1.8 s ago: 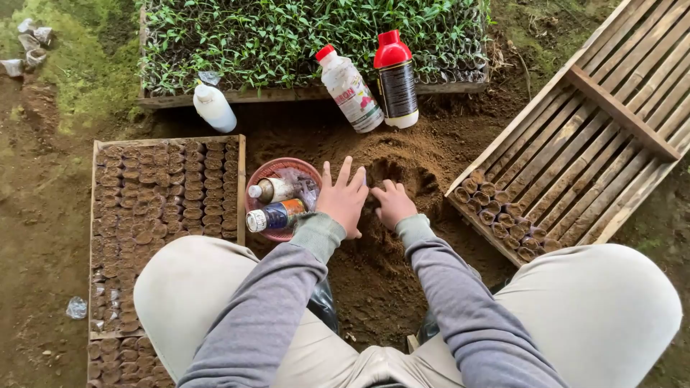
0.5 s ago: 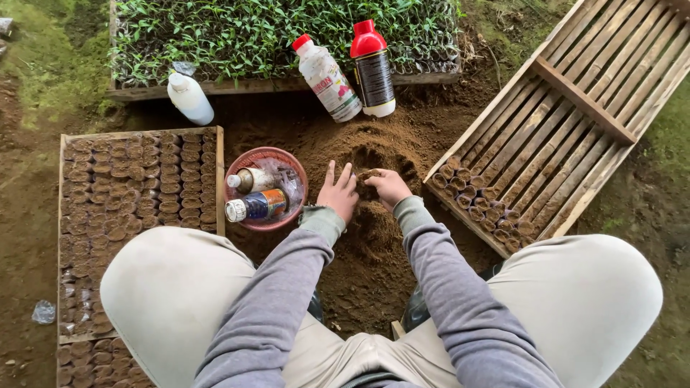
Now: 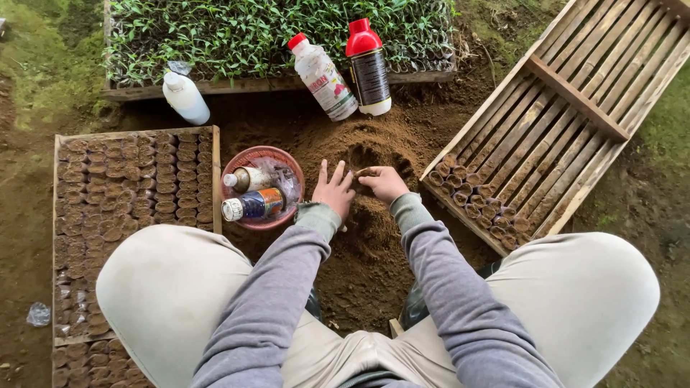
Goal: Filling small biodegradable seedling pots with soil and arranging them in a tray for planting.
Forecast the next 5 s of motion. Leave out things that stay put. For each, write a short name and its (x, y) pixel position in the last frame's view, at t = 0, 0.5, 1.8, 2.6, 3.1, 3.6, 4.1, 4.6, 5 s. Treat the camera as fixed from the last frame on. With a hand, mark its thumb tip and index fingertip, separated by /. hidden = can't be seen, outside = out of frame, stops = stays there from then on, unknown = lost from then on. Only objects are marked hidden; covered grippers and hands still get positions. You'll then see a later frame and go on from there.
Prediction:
left hand: (348, 204)/(352, 193) (348, 209)/(354, 197) (351, 232)/(351, 192) (351, 232)/(351, 191) (350, 231)/(350, 194) (350, 231)/(348, 190) (352, 224)/(347, 191) (351, 225)/(347, 194) (345, 211)/(345, 190)
right hand: (355, 179)/(354, 173) (364, 182)/(353, 169) (371, 209)/(369, 198) (360, 187)/(355, 176) (363, 186)/(351, 176) (369, 189)/(360, 178) (361, 208)/(362, 199) (360, 188)/(348, 177) (352, 196)/(353, 181)

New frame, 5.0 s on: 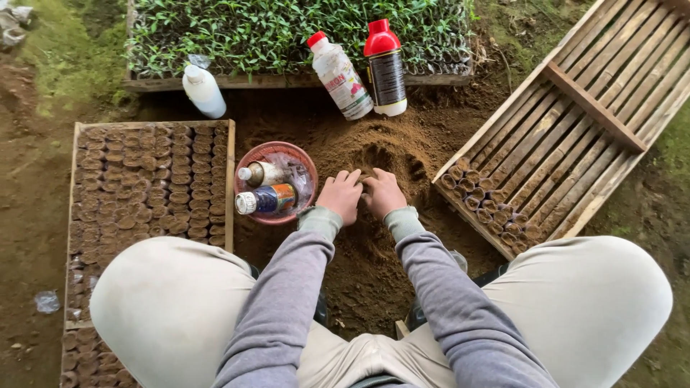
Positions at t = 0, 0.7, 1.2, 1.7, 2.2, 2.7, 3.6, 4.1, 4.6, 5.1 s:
small soil-filled clear plastic seedling pot: (363, 189) (360, 198) (369, 204) (362, 205) (360, 202) (360, 200) (387, 208) (381, 206) (385, 214) (383, 213)
left hand: (356, 211)/(357, 189) (349, 179)/(367, 188) (353, 177)/(375, 195) (349, 176)/(368, 196) (334, 176)/(355, 208) (335, 176)/(359, 207) (365, 186)/(390, 215) (359, 178)/(387, 205) (368, 175)/(389, 214) (367, 180)/(383, 216)
right hand: (364, 196)/(365, 181) (363, 200)/(362, 195) (365, 215)/(367, 208) (357, 220)/(358, 205) (391, 182)/(386, 173) (384, 218)/(381, 209) (444, 156)/(417, 191) (396, 190)/(389, 165) (384, 202)/(381, 171) (378, 202)/(381, 170)

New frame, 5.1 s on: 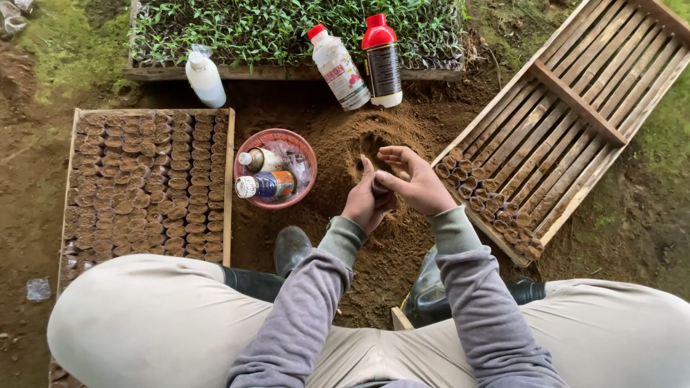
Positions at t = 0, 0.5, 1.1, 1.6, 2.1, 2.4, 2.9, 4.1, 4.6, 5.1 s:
small soil-filled clear plastic seedling pot: (381, 186) (373, 180) (410, 175) (511, 173) (552, 227) (537, 225) stops
left hand: (366, 155)/(381, 189) (351, 155)/(379, 179) (382, 166)/(412, 166) (461, 215)/(461, 208) (474, 297)/(456, 288) (466, 296)/(453, 286) (462, 297)/(451, 286) (400, 252)/(386, 244) (396, 236)/(386, 223) (327, 184)/(316, 162)
right hand: (376, 176)/(378, 147) (401, 150)/(399, 145) (397, 179)/(403, 164) (490, 186)/(496, 170) (539, 237)/(543, 225) (529, 236)/(526, 223) (528, 231)/(529, 217) (395, 239)/(387, 239) (394, 189)/(394, 181) (388, 173)/(390, 170)

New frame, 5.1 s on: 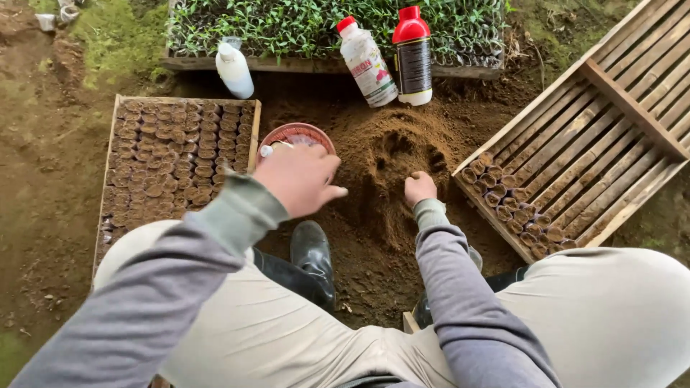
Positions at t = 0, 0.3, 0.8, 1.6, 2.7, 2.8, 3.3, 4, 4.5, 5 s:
small clear plastic seedling sleeve: hidden hidden hidden hidden (445, 137) (451, 135) (462, 114) (457, 104) stops
left hand: (342, 192)/(333, 168) (338, 148)/(330, 118) (331, 130)/(323, 104) (321, 113)/(306, 85) (438, 138)/(445, 117) (444, 133)/(451, 116) (444, 122)/(436, 97) (442, 129)/(440, 104) (452, 150)/(464, 108) (449, 148)/(460, 105)
right hand: (411, 177)/(414, 173) (407, 161)/(411, 175) (318, 157)/(317, 144) (322, 130)/(316, 123) (458, 141)/(468, 132) (460, 139)/(470, 126) (467, 117)/(482, 92) (471, 105)/(480, 89) stops

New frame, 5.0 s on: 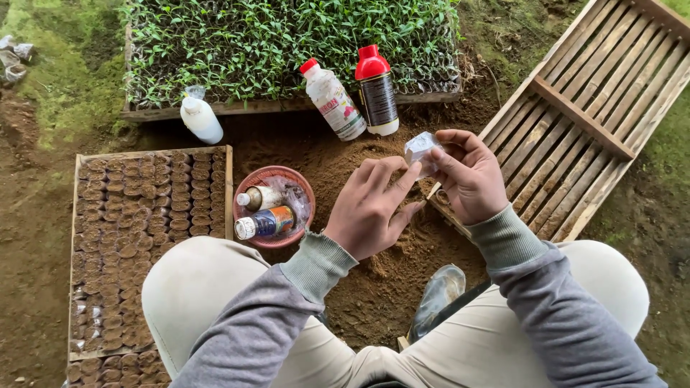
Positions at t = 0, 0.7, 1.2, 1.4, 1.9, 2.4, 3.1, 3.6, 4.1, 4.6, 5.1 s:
small clear plastic seedling sleeve: (423, 153) (425, 154) (428, 152) (427, 153) (424, 156) (420, 161) (416, 164) (368, 171) (351, 200) (358, 202) (358, 198)
left hand: (419, 200)/(423, 163) (412, 196)/(411, 153) (414, 205)/(422, 167) (414, 209)/(424, 165) (410, 213)/(423, 176) (411, 221)/(423, 181) (405, 230)/(416, 181) (365, 233)/(372, 184) (343, 240)/(352, 211) (353, 217)/(357, 212) (356, 219)/(359, 215)
right hand: (435, 150)/(439, 135) (437, 150)/(442, 134) (438, 150)/(443, 134) (438, 151)/(442, 134) (434, 152)/(437, 136) (435, 152)/(438, 137) (431, 154)/(434, 142) (401, 201)/(405, 184) (368, 216)/(372, 196) (378, 174)/(381, 181) (370, 189)/(371, 186)

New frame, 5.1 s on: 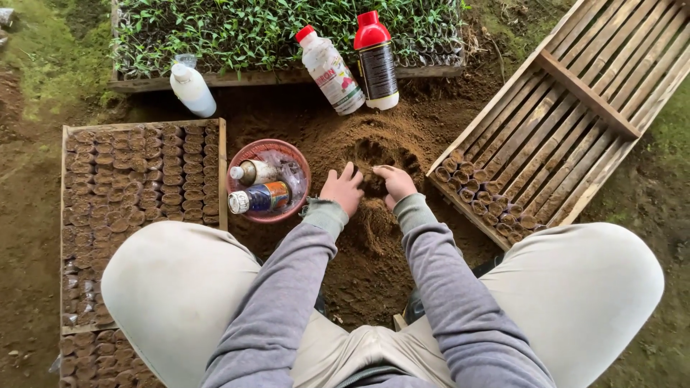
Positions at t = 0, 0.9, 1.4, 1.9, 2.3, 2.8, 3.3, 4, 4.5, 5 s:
left hand: (356, 198)/(358, 194) (358, 198)/(360, 194) (357, 200)/(358, 195) (357, 197)/(359, 194) (358, 195)/(360, 192) (357, 197)/(358, 194) (341, 205)/(350, 194) (351, 199)/(352, 195) (350, 197)/(353, 194) (342, 213)/(354, 188)
right hand: (370, 167)/(371, 164) (370, 176)/(369, 172) (378, 188)/(361, 173) (376, 194)/(365, 181) (362, 190)/(359, 181) (361, 187)/(356, 185) (365, 213)/(363, 199) (366, 186)/(356, 170) (362, 192)/(354, 181) (364, 201)/(363, 194)

